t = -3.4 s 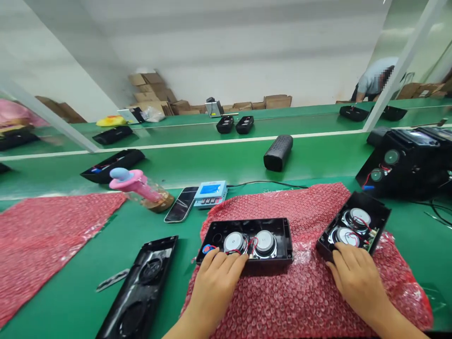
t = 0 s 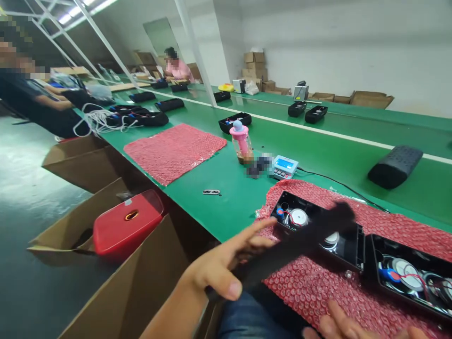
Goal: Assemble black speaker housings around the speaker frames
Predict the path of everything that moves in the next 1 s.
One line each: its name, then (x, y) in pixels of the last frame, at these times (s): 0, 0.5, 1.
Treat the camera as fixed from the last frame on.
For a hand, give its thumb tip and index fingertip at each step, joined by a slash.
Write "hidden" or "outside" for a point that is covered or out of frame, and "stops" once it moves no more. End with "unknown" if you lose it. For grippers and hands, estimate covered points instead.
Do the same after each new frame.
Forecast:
black speaker frame with two drivers: (319, 229) (319, 229) (297, 239)
black speaker housing cover: (290, 247) (299, 222) (286, 214)
left hand: (244, 294)/(271, 225) (265, 219)/(267, 213) (279, 233)/(274, 209)

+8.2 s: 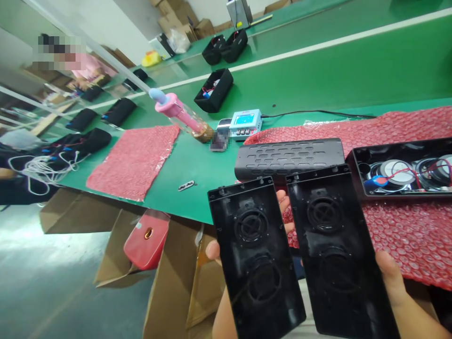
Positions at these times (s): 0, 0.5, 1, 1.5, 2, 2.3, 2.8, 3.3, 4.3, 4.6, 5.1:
black speaker frame with two drivers: (404, 170) (404, 170) (404, 170) (404, 170) (404, 170) (404, 170) (408, 186) (406, 188) (415, 188) (409, 190) (383, 180)
black speaker housing cover: hidden hidden hidden (277, 211) (294, 211) stops
black speaker housing cover: (338, 250) (342, 251) (356, 244) outside hidden outside (410, 164) (407, 162) (412, 160) (428, 161) (428, 161)
right hand: (379, 252)/(329, 250) (381, 255)/(338, 247) (405, 250)/(365, 243) outside unknown

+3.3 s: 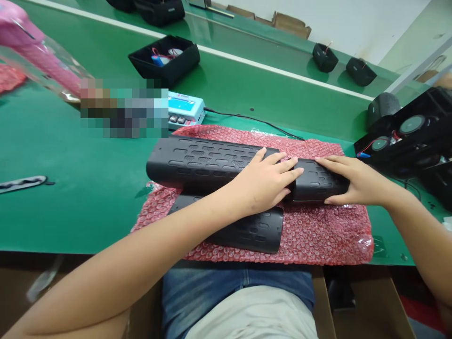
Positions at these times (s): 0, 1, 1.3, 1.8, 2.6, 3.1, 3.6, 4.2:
black speaker frame with two drivers: (318, 198) (320, 196) (327, 198) (328, 197) (322, 189) (318, 180) (320, 176) (317, 171)
black speaker frame with two drivers: (208, 183) (208, 183) (208, 183) (208, 183) (208, 183) (218, 186) (230, 169) (239, 162)
black speaker housing cover: (210, 160) (210, 160) (210, 160) (210, 160) (210, 160) (225, 165) (236, 152) (243, 142)
black speaker housing cover: (318, 179) (320, 178) (328, 180) (328, 179) (322, 170) (323, 164) (325, 162) (321, 158)
left hand: (287, 190)/(302, 172) (295, 199)/(300, 174) (296, 199)/(297, 176) (306, 202)/(314, 157) (312, 178)/(308, 147) (220, 141)/(222, 125) (209, 146)/(219, 136) (218, 167)/(230, 123)
right hand: (325, 198)/(315, 159) (326, 197)/(315, 160) (324, 199)/(315, 160) (321, 199)/(315, 159) (326, 187)/(308, 154) (322, 177)/(301, 151) (324, 168)/(299, 149) (322, 165)/(297, 150)

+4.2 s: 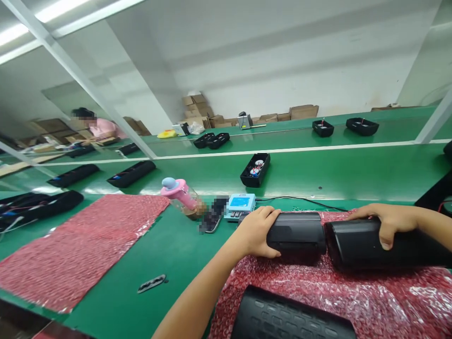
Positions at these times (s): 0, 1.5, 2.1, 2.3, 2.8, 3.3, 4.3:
black speaker frame with two drivers: (291, 244) (295, 236) (292, 234) (291, 233) (290, 232) (287, 227) (297, 235)
black speaker housing cover: (291, 221) (293, 216) (290, 215) (290, 214) (289, 213) (286, 210) (296, 217)
left hand: (276, 257)/(280, 212) (277, 249)/(274, 227) (277, 251)/(272, 225) (277, 247)/(276, 216) (277, 243)/(272, 223) (278, 237)/(273, 221) (283, 252)/(274, 226)
right hand: (386, 245)/(346, 223) (384, 239)/(347, 221) (384, 241)/(346, 221) (384, 243)/(346, 221) (383, 243)/(347, 222) (386, 243)/(354, 216) (298, 175)/(290, 165)

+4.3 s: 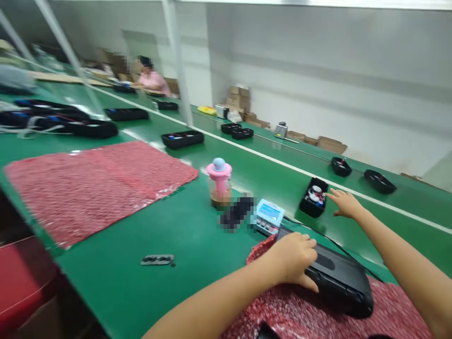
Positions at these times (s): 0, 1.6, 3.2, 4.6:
black speaker frame with two drivers: (328, 282) (332, 276) (330, 289) (322, 268)
black speaker housing cover: (332, 260) (334, 257) (334, 264) (328, 249)
black speaker frame with two drivers: (314, 196) (330, 204) (197, 254) (197, 254)
left hand: (315, 297)/(309, 260) (321, 294)/(309, 262) (320, 284)/(314, 259) (315, 274)/(309, 254)
right hand: (332, 211)/(326, 197) (324, 191)/(330, 199) (325, 297)/(310, 270) outside

